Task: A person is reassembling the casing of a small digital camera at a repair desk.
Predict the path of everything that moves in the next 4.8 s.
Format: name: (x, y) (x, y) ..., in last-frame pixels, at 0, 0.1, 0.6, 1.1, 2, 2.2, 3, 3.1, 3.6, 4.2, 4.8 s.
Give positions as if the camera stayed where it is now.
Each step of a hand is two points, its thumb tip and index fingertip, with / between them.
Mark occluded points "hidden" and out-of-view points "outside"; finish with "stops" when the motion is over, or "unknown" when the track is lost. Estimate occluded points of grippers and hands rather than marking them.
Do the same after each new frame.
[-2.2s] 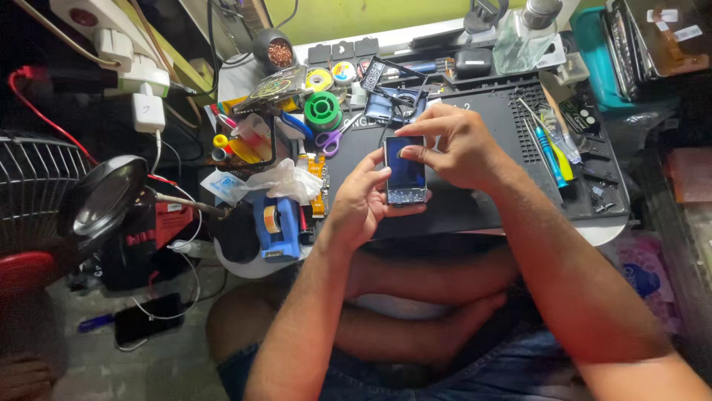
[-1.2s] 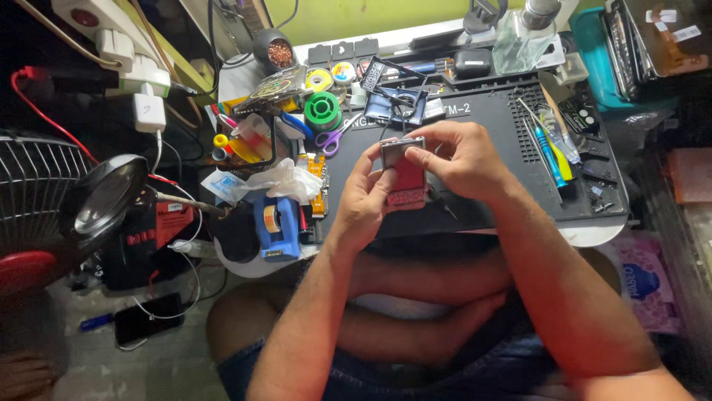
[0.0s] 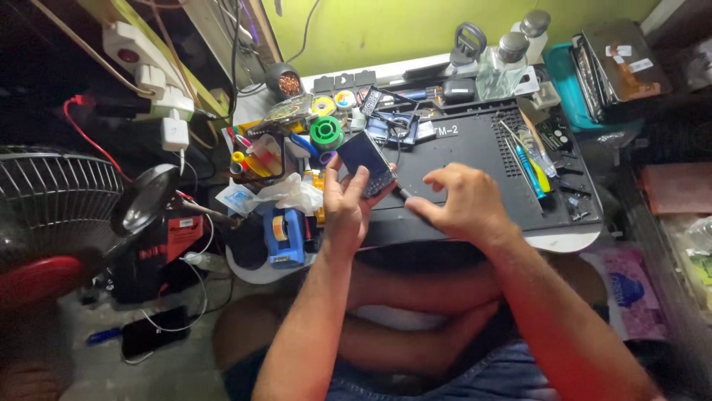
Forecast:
digital camera body with screen: (366, 164) (364, 163) (365, 169) (365, 169) (379, 182) (377, 178) (381, 175) (381, 173) (386, 183) (388, 185) (391, 171)
dark blue camera back cover with wrist strap: (388, 106) (388, 106) (382, 106) (405, 89) (373, 136) (368, 157) (403, 140) (407, 138) (341, 168) (383, 180) (387, 163)
left hand: (364, 167)/(347, 146) (365, 170)/(344, 149) (363, 178)/(346, 150) (347, 179)/(345, 152) (354, 177)/(364, 152) (351, 175)/(361, 154) (364, 178)/(365, 147) (361, 179)/(364, 145) (353, 179)/(373, 172) (320, 175)/(390, 181) (376, 212)/(384, 180)
right hand: (411, 202)/(425, 182) (421, 168)/(428, 157) (401, 118)/(401, 114) (461, 116)/(448, 119) (394, 138)/(391, 132) (392, 166)/(391, 151) (398, 169)/(415, 144) (407, 174)/(420, 134) (377, 186)/(358, 129) (407, 199)/(376, 155) (400, 198)/(398, 150)

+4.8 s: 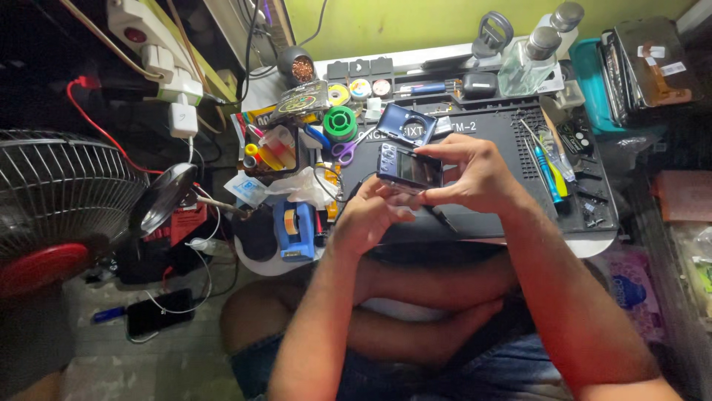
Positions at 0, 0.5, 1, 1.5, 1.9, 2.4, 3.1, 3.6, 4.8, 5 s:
digital camera body with screen: (409, 172) (408, 171) (409, 173) (411, 178) (411, 177) (409, 177) (405, 183) stops
dark blue camera back cover with wrist strap: (409, 167) (408, 166) (409, 169) (411, 173) (411, 175) (409, 177) (405, 183) stops
left hand: (391, 211)/(400, 180) (405, 188)/(403, 170) (409, 196)/(403, 174) (407, 196)/(397, 162) (391, 182)/(400, 154) (383, 176)/(392, 155) (384, 179)/(387, 162) (398, 185)/(393, 163) (399, 182)/(398, 162) (394, 183)/(393, 166)
right hand: (419, 201)/(418, 151) (417, 201)/(420, 153) (417, 204)/(419, 155) (421, 211)/(420, 157) (416, 204)/(427, 151) (433, 163)/(432, 149) (432, 160)/(428, 162) (428, 175)/(429, 161) (434, 163)/(432, 153) (437, 163)/(430, 158)

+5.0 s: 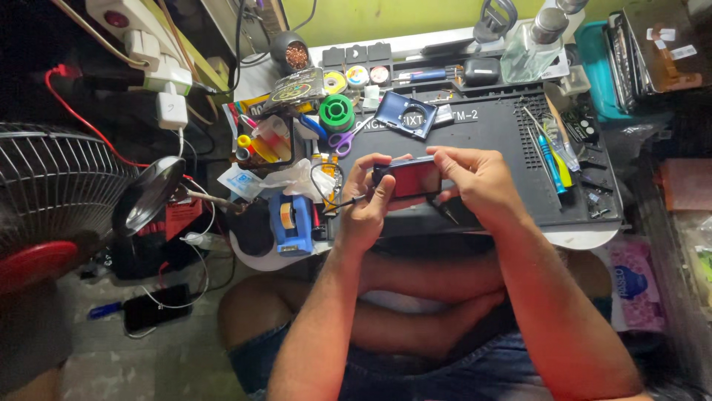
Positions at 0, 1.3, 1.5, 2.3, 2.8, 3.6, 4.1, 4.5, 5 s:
digital camera body with screen: (407, 178) (404, 166) (404, 167) (407, 160) (414, 178) (404, 169) (414, 165) stops
dark blue camera back cover with wrist strap: (407, 179) (404, 166) (404, 167) (407, 160) (416, 178) (404, 169) (414, 165) stops
left hand: (393, 175)/(392, 158) (391, 172)/(382, 151) (393, 173)/(384, 152) (402, 180)/(383, 148) (377, 188)/(391, 174) (382, 170)/(381, 144) (387, 173)/(381, 146) (387, 177)/(380, 150) (393, 176)/(386, 145)
right hand: (437, 153)/(430, 148) (428, 169)/(423, 167) (429, 170)/(424, 167) (421, 166)/(424, 166) (436, 175)/(431, 159) (410, 182)/(420, 148) (403, 190)/(419, 143) (397, 185)/(415, 143) (398, 199)/(420, 144)

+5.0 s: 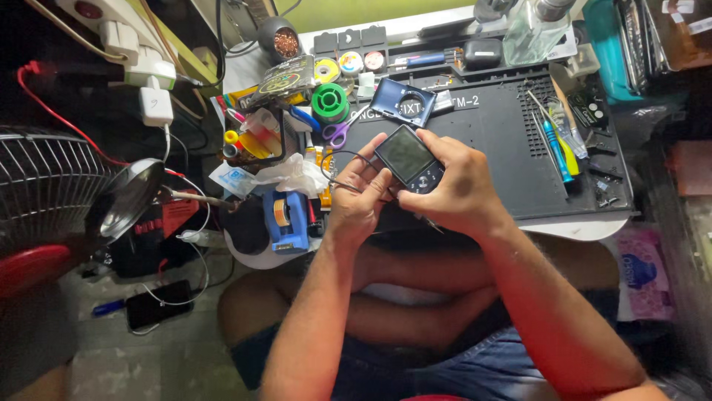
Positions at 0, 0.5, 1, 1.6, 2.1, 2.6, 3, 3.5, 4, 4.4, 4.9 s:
digital camera body with screen: (409, 159) (410, 160) (412, 160) (417, 170) (422, 176) (419, 180) (414, 168) stops
dark blue camera back cover with wrist strap: (409, 159) (410, 160) (412, 160) (415, 164) (424, 172) (421, 177) (417, 167) stops
left hand: (390, 169)/(381, 136) (391, 174)/(382, 138) (397, 175)/(386, 143) (392, 164)/(386, 138) (388, 162)/(391, 145) (388, 163)/(394, 150) (389, 173)/(391, 142) (392, 187)/(379, 142) (396, 192)/(380, 143) (393, 195)/(375, 151) (401, 189)/(378, 136)
right hand: (394, 193)/(417, 134) (392, 190)/(420, 134) (399, 188)/(418, 135) (429, 172)/(398, 157) (423, 167)/(407, 181) (414, 173)/(411, 192) (410, 188)/(407, 154) (397, 194)/(416, 141) (396, 193)/(415, 147) (400, 193)/(411, 141) (407, 190)/(414, 137)

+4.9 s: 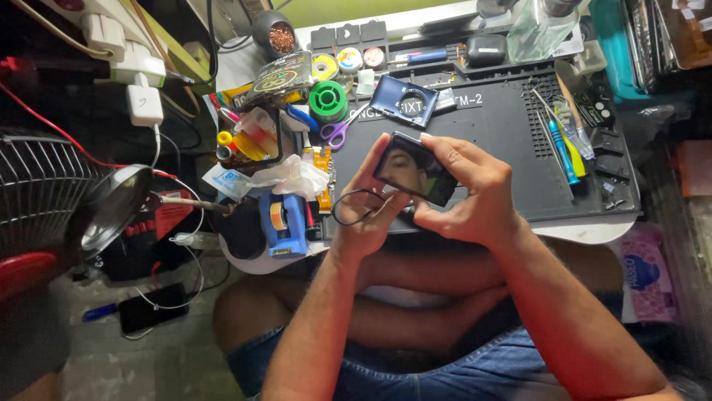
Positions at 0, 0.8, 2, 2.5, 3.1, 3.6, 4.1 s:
digital camera body with screen: (416, 169) (423, 168) (390, 158) (358, 158) (401, 165) (411, 172) (414, 176)
dark blue camera back cover with wrist strap: (416, 169) (423, 168) (390, 158) (358, 158) (401, 165) (411, 172) (414, 176)
black and silver precision screwdriver: (407, 212) (407, 212) (413, 206) (450, 191) (545, 119) (545, 129) (543, 136)
left hand: (405, 193)/(381, 138) (403, 196)/(381, 137) (394, 152)/(364, 129) (352, 148)/(323, 129) (402, 156)/(382, 129) (413, 162)/(404, 138) (409, 164)/(402, 143)
right hand: (411, 194)/(420, 139) (429, 195)/(417, 140) (416, 213)/(419, 200) (474, 214)/(461, 163) (539, 141)/(548, 129) (539, 140)/(550, 124) (444, 174)/(440, 170)

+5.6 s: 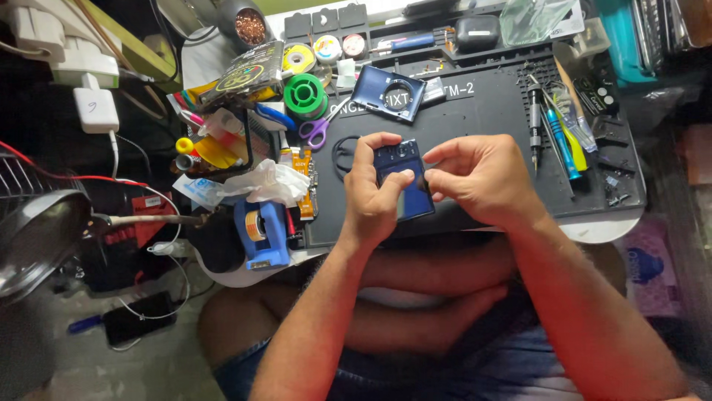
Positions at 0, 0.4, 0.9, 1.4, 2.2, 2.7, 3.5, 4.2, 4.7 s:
digital camera body with screen: (403, 180) (393, 177) (380, 181) (380, 180) (401, 179) (407, 182) (403, 185) (395, 191) (395, 189)
dark blue camera back cover with wrist strap: (403, 180) (393, 177) (380, 181) (380, 180) (401, 179) (407, 182) (403, 185) (395, 191) (395, 189)
left hand: (406, 173)/(395, 141) (398, 170)/(379, 138) (377, 180)/(365, 143) (383, 180)/(363, 149) (410, 170)/(387, 141) (413, 169)/(394, 143) (414, 173)/(397, 146) (392, 179)/(390, 151) (392, 177)/(390, 150)
right hand: (424, 179)/(425, 162) (422, 186)/(420, 172) (389, 210)/(403, 174) (388, 202)/(403, 178) (425, 194)/(423, 179) (434, 190)/(428, 179) (427, 182)/(425, 184) (422, 190)/(424, 190) (426, 188)/(426, 184)

